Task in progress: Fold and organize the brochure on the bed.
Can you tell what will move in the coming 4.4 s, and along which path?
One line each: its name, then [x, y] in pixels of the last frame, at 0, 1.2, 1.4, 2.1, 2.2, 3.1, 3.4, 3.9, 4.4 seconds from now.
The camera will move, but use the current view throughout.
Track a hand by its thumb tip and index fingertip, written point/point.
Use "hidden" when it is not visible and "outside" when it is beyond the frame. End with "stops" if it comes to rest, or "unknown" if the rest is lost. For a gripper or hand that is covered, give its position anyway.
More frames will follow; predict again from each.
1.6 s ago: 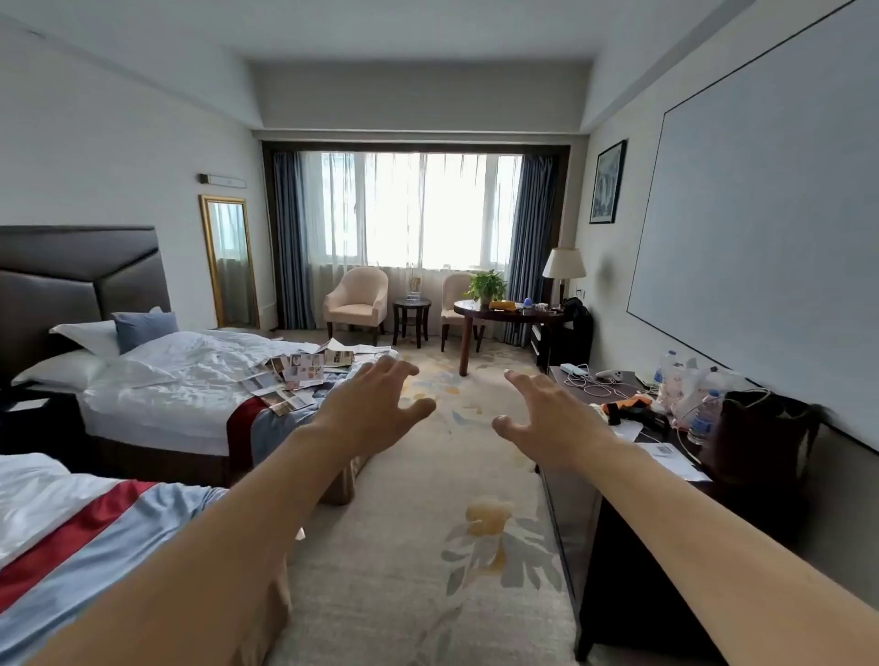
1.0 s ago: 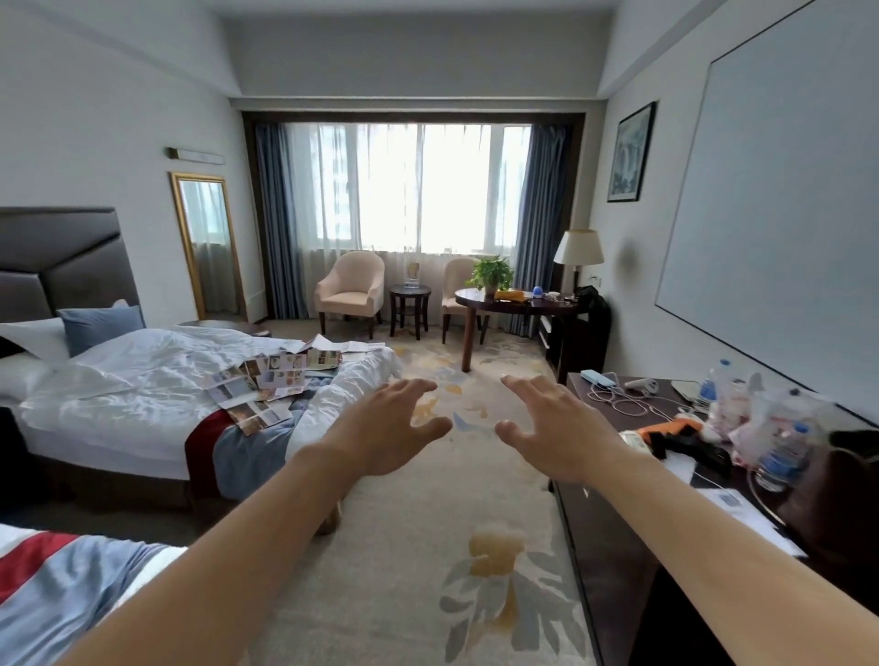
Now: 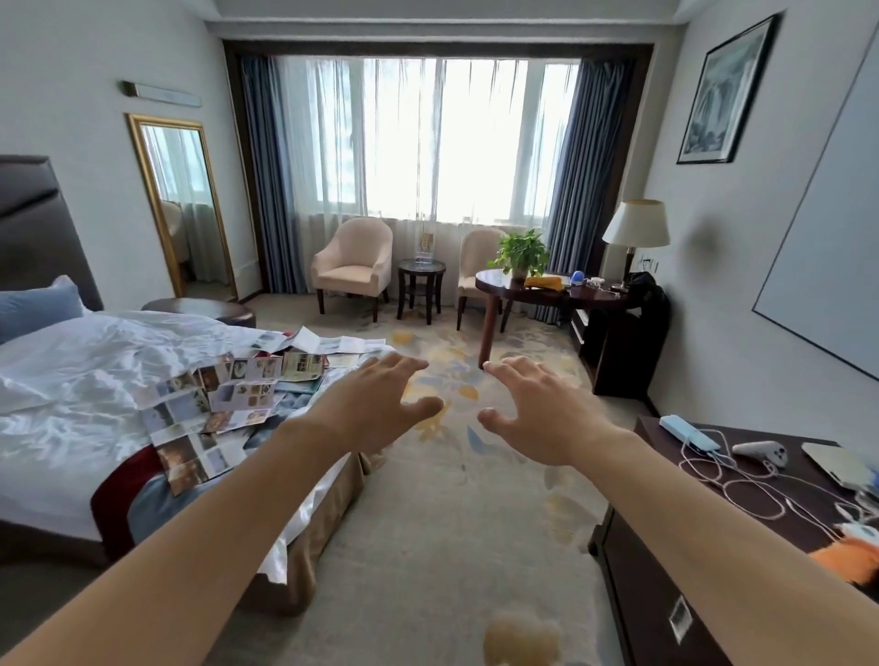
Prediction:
left hand: [442, 398]/[428, 355] [396, 261]/[386, 252] [371, 262]/[359, 255] [300, 277]/[286, 275] [294, 280]/[280, 278] [271, 331]/[263, 333] [286, 360]/[279, 363] [294, 367]/[291, 378] [303, 364]/[298, 364]
right hand: [478, 404]/[486, 353] [404, 264]/[403, 249] [379, 264]/[374, 252] [309, 278]/[300, 271] [303, 280]/[295, 275] [291, 337]/[284, 335] [305, 356]/[299, 352] [309, 360]/[304, 361] [307, 361]/[301, 362]

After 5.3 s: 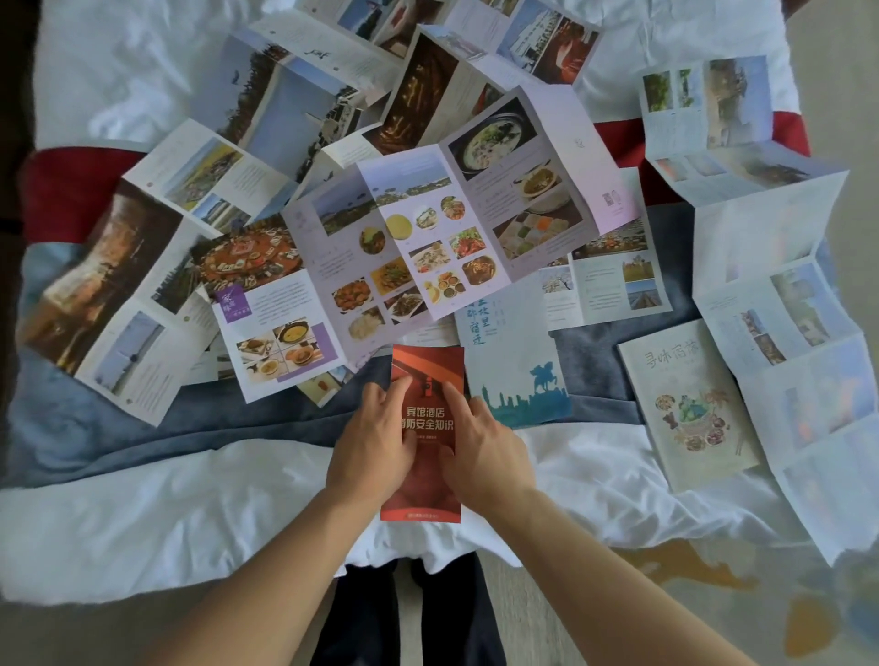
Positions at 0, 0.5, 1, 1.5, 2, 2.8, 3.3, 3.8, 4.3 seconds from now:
red brochure with yellow inside: [424, 433] [354, 444] [170, 449] [208, 476] [251, 479] [243, 466] [237, 467] [224, 468] [224, 468]
purple food brochure with crab cover: [423, 240] [423, 240] [423, 240] [423, 240] [423, 240] [423, 240] [423, 240] [426, 234] [452, 223]
left hand: [411, 428]/[409, 379] [326, 446]/[313, 389] [109, 482]/[94, 423] [157, 508]/[161, 451] [225, 498]/[227, 433] [245, 516]/[216, 423] [239, 512]/[220, 428] [262, 356]/[248, 350] [338, 305]/[333, 285]
right hand: [446, 441]/[448, 379] [361, 443]/[354, 379] [150, 469]/[134, 400] [181, 494]/[190, 430] [243, 496]/[241, 432] [239, 509]/[242, 418] [234, 505]/[240, 425] [306, 416]/[311, 362] [408, 296]/[447, 252]

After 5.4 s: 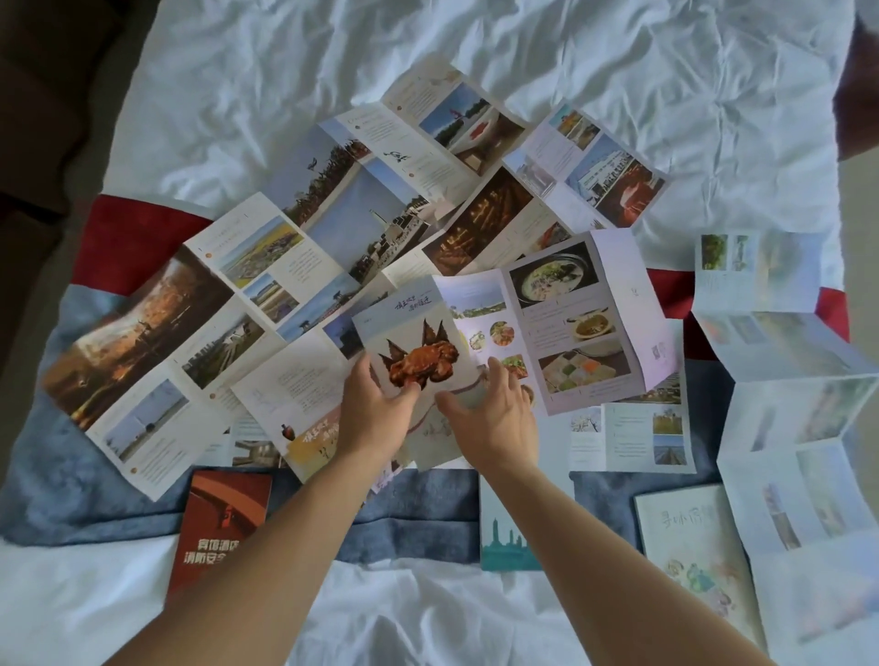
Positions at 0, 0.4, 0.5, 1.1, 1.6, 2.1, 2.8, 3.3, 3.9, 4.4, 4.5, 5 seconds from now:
purple food brochure with crab cover: [488, 343] [548, 332] [577, 326] [590, 322] [626, 300] [564, 387] [324, 566] [241, 574] [247, 562] [257, 549] [258, 548] [265, 549]
left hand: [425, 380]/[398, 351] [504, 377]/[480, 348] [522, 377]/[500, 347] [576, 337]/[547, 310] [612, 330]/[583, 295] [530, 406]/[525, 388] [269, 611]/[280, 557] [184, 622]/[188, 568] [239, 611]/[214, 550] [264, 610]/[224, 525] [265, 610]/[225, 522] [244, 589]/[223, 523]
right hand: [445, 390]/[490, 359] [557, 380]/[558, 356] [587, 373]/[587, 349] [645, 340]/[645, 341] [722, 325]/[717, 279] [622, 436]/[645, 368] [331, 619]/[347, 540] [240, 631]/[256, 554] [229, 622]/[241, 546] [233, 595]/[238, 512] [235, 591]/[240, 505] [259, 559]/[246, 507]

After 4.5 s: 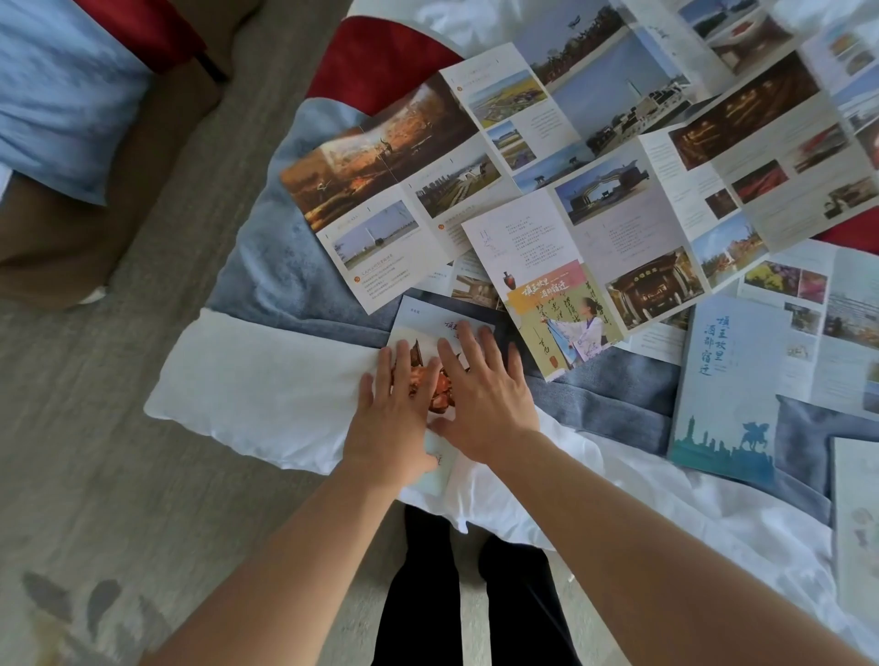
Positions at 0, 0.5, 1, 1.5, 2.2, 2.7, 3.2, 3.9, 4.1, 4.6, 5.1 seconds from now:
purple food brochure with crab cover: [433, 394] [440, 397] [397, 392] stops
brochure with brown wine jar cover: [683, 199] [683, 199] [680, 195] [701, 183] [702, 187] [676, 214] [717, 211] [708, 223] [707, 225] [715, 213] [733, 170]
left hand: [447, 445]/[431, 350] [437, 418]/[428, 351] [530, 328]/[509, 312] [577, 273]/[567, 266] [660, 234]/[657, 211] [646, 239]/[642, 216] [717, 235]/[700, 208] [715, 202]/[670, 179] [722, 201]/[675, 174] [761, 187]/[716, 150] [816, 148]/[812, 133]
right hand: [427, 418]/[445, 339] [458, 393]/[454, 341] [580, 352]/[588, 321] [659, 325]/[676, 281] [703, 239]/[778, 184] [726, 240]/[718, 223] [836, 241]/[831, 227] [770, 211]/[796, 206] [763, 201]/[797, 203] [836, 179]/[836, 179] outside

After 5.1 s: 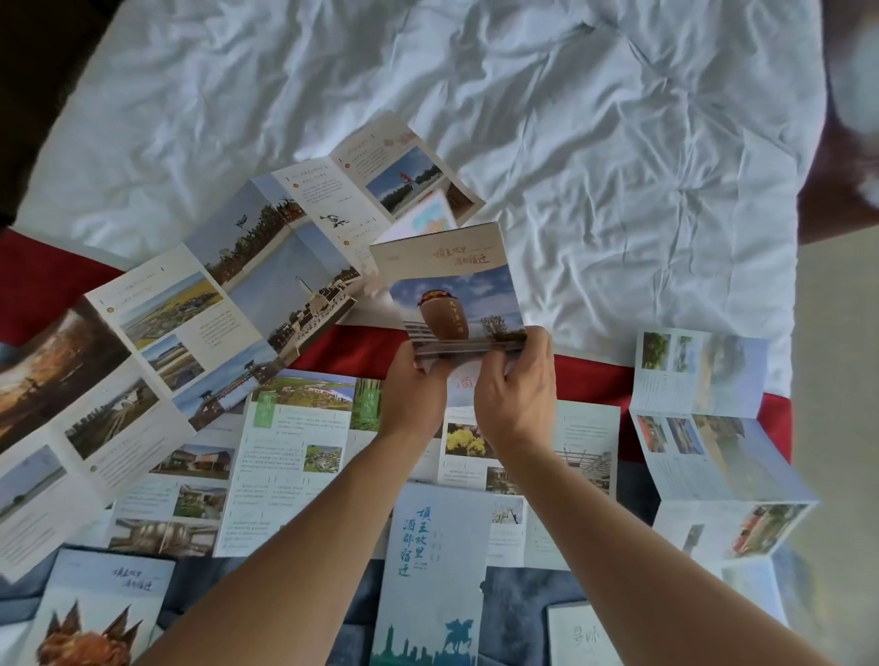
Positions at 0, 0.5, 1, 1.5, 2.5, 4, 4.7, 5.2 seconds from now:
brochure with brown wine jar cover: [457, 323] [451, 386] [370, 477] [138, 599] outside [100, 652] [79, 664] [79, 664]
light blue booklet with teal skyline: [433, 577] [433, 577] [433, 577] [433, 577] [433, 577] [433, 577] [430, 578] [449, 568]
left hand: [449, 357]/[447, 339] [410, 409]/[401, 334] [327, 510]/[331, 440] [97, 646]/[98, 577] outside/[38, 659] outside/[98, 611] [312, 624]/[307, 584] [451, 588]/[409, 521]
right hand: [504, 356]/[505, 352] [492, 405]/[516, 337] [414, 507]/[394, 453] [167, 657]/[168, 579] outside outside/[116, 584] [364, 598]/[395, 542] [475, 584]/[505, 534]

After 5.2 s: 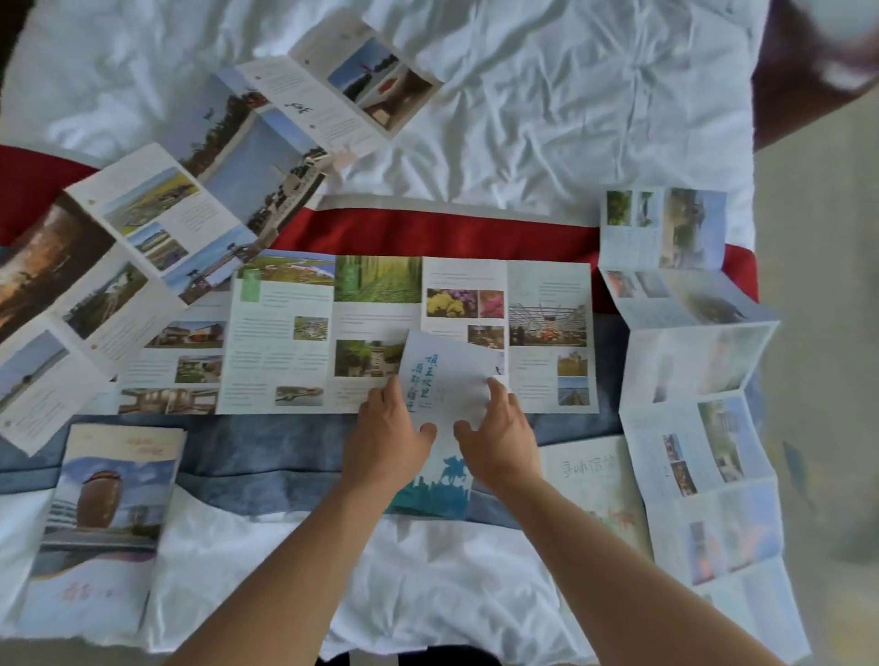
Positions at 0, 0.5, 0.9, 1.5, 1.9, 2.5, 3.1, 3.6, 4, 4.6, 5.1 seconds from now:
light blue booklet with teal skyline: [442, 423] [432, 399] [443, 398] [422, 384] [381, 375] [392, 387] [388, 396] [384, 387] [390, 387] [421, 398] [424, 395]
cream booklet with food illustration: [599, 505] [599, 505] [605, 517] [566, 499] [524, 457] [503, 448] [497, 422] [506, 420] [479, 423] [462, 414] [453, 436]
left hand: [442, 422]/[398, 373] [482, 477]/[425, 381] [480, 475]/[435, 383] [460, 456]/[411, 366] [421, 442]/[363, 362] [428, 451]/[373, 374] [426, 446]/[363, 373] [419, 442]/[357, 372] [428, 440]/[367, 370] [462, 456]/[396, 380] [434, 429]/[377, 371]
right hand: [463, 418]/[489, 378] [497, 433]/[513, 404] [543, 473]/[533, 443] [520, 456]/[511, 436] [507, 406]/[524, 361] [551, 445]/[538, 437] [550, 454]/[537, 432] [554, 454]/[539, 440] [521, 454]/[505, 439] [477, 421]/[461, 413] [454, 428]/[468, 409]

